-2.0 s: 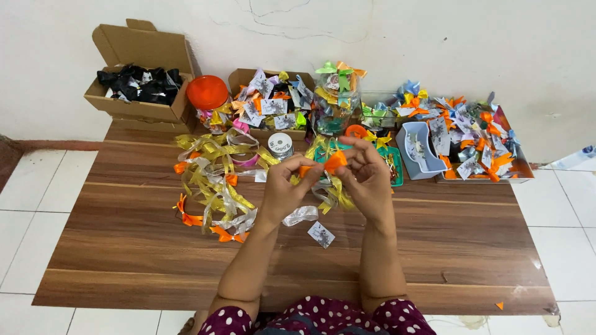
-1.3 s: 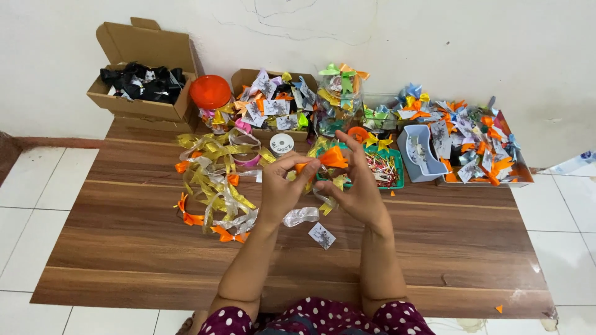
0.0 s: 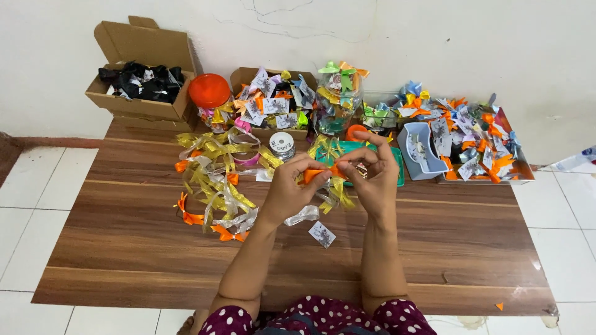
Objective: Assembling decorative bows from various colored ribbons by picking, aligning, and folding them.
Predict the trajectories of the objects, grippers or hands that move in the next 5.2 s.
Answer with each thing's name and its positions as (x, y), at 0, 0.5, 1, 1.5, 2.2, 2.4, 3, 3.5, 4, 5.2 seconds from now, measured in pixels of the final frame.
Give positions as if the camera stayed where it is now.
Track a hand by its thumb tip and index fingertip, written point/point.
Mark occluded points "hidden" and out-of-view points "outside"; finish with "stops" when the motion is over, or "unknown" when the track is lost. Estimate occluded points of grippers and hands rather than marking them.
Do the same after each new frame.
orange ribbon bow: (326, 173) (323, 172) (324, 173) (326, 180) (328, 173) (327, 174) (328, 176) (317, 155) (316, 151) (328, 157)
left hand: (329, 176)/(328, 172) (326, 177)/(324, 175) (329, 174)/(327, 172) (328, 181)/(327, 180) (329, 176)/(329, 174) (331, 176)/(329, 174) (330, 179)/(326, 178) (318, 157)/(314, 153) (321, 152)/(318, 148) (333, 163)/(329, 153)
right hand: (338, 162)/(356, 132) (335, 159)/(355, 129) (336, 165)/(359, 127) (338, 170)/(354, 134) (339, 162)/(361, 133) (333, 168)/(353, 124) (335, 169)/(355, 142) (323, 170)/(344, 123) (308, 176)/(336, 122) (338, 155)/(356, 123)

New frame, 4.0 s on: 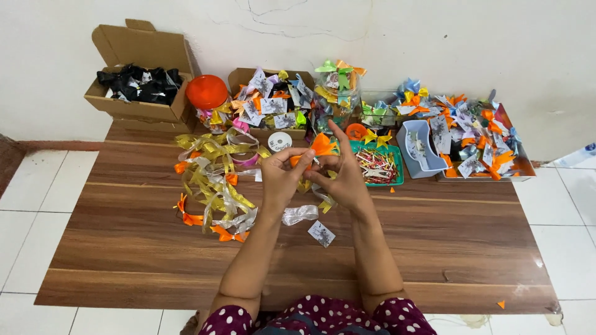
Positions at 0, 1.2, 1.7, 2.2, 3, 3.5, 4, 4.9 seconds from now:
orange ribbon bow: (312, 152) (324, 157) (324, 161) (312, 151) (322, 158) (324, 156) (311, 152) (317, 154)
left hand: (317, 152)/(314, 149) (329, 163)/(326, 153) (327, 164)/(323, 158) (316, 152)/(312, 148) (327, 163)/(323, 156) (325, 161)/(323, 155) (313, 155)/(313, 150) (316, 161)/(314, 157)
right hand: (305, 176)/(331, 122) (334, 155)/(352, 123) (330, 154)/(347, 121) (319, 165)/(338, 120) (328, 158)/(338, 137) (339, 149)/(353, 123) (323, 165)/(324, 141) (329, 161)/(327, 155)

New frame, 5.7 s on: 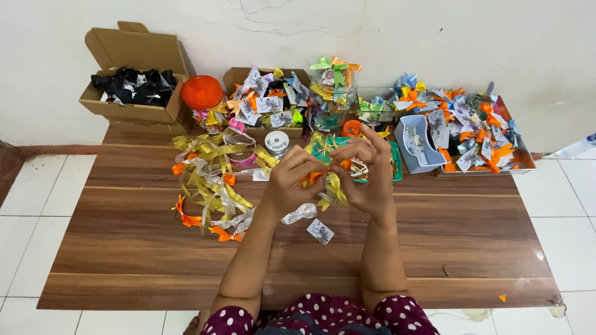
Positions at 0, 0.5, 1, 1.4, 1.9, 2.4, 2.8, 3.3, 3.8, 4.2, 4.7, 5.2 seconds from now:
orange ribbon bow: (326, 170) (324, 174) (320, 169) (326, 167) (325, 168) (321, 161) (311, 157) (312, 156) (303, 150) (306, 146) (308, 149) (319, 159)
left hand: (328, 173)/(328, 171) (326, 174)/(327, 172) (321, 169)/(322, 168) (325, 166)/(325, 165) (326, 173)/(328, 167) (322, 166)/(322, 162) (313, 157)/(313, 155) (313, 160)/(312, 158) (303, 151)/(303, 150) (305, 149)/(302, 146) (309, 151)/(307, 146) (325, 161)/(322, 153)
right hand: (334, 159)/(361, 124) (338, 158)/(369, 117) (326, 165)/(330, 150) (335, 161)/(342, 133) (334, 166)/(351, 127) (330, 156)/(357, 119) (310, 171)/(319, 171) (315, 173)/(345, 120) (319, 158)/(341, 129) (298, 176)/(323, 120) (313, 173)/(331, 123) (332, 153)/(346, 122)

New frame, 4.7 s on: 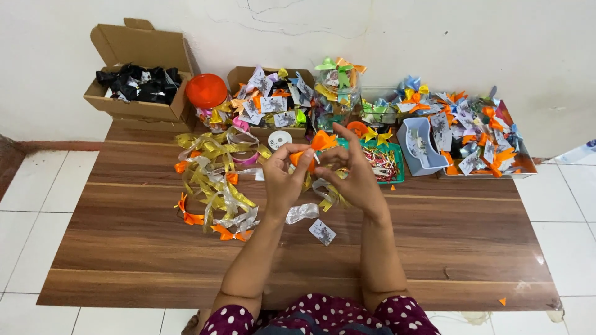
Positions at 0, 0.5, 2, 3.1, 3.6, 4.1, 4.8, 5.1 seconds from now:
orange ribbon bow: (312, 150) (322, 159) (324, 159) (309, 153) (308, 152) stops
small printed paper tag: hidden hidden hidden hidden hidden hidden (394, 136) (360, 156)
left hand: (313, 151)/(310, 147) (329, 161)/(326, 154) (325, 164)/(325, 162) (307, 155)/(305, 152) (306, 154)/(306, 153) (306, 154)/(305, 154) (305, 157)/(304, 155) (306, 159)/(305, 158)
right hand: (316, 173)/(335, 124) (335, 154)/(350, 123) (332, 155)/(347, 122) (426, 154)/(428, 150) (427, 152)/(430, 149) (428, 159)/(429, 156) (400, 150)/(406, 137) (366, 165)/(370, 155)

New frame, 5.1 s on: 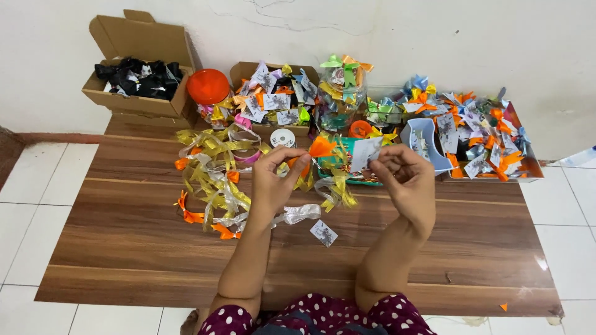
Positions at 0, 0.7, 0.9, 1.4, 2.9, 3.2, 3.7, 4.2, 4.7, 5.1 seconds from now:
orange ribbon bow: (310, 154) (309, 153) (309, 152) (307, 149) (313, 156) (316, 160) (322, 159) (318, 157) (320, 172) (320, 174)
small printed paper tag: (365, 154) (343, 168) (336, 175) (333, 189) (326, 178) (325, 174) (329, 172) (325, 173) (334, 185) (335, 186)
left hand: (311, 156)/(310, 155) (311, 156)/(308, 155) (309, 155)/(308, 155) (306, 153)/(305, 153) (311, 160)/(312, 160) (317, 163)/(316, 160) (322, 173)/(321, 163) (316, 164)/(317, 158) (329, 176)/(334, 172) (330, 176)/(331, 172)
right hand: (371, 163)/(376, 153) (360, 158)/(348, 149) (356, 161)/(338, 151) (356, 173)/(342, 188) (332, 174)/(328, 168) (331, 170)/(342, 161) (334, 166)/(351, 153) (325, 165)/(327, 163) (330, 162)/(331, 166) (330, 166)/(329, 166)

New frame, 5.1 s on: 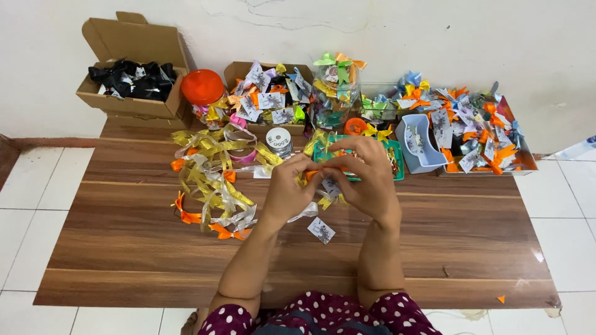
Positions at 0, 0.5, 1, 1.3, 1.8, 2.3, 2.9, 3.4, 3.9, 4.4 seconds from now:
orange ribbon bow: (316, 173) (322, 169) (314, 172) (316, 169) (325, 162) (328, 161) (321, 154) (318, 159) (315, 149) (314, 148)
small printed paper tag: (331, 185) (332, 184) (326, 183) (325, 180) (329, 176) (334, 179) (329, 168) (331, 171) (332, 157) (332, 158)
left hand: (325, 175)/(326, 171) (322, 175)/(322, 173) (320, 173)/(321, 173) (320, 169)/(321, 170) (322, 167)/(320, 166) (328, 170)/(326, 162) (323, 157)/(323, 162) (321, 152)/(320, 153) (317, 148)/(315, 144) (317, 151)/(313, 148)
right hand: (325, 165)/(324, 165) (339, 156)/(333, 156) (325, 163)/(323, 167) (327, 159)/(324, 163) (336, 161)/(327, 149) (336, 160)/(334, 147) (332, 155)/(338, 129) (327, 164)/(326, 150) (325, 171)/(350, 111) (326, 178)/(337, 117)

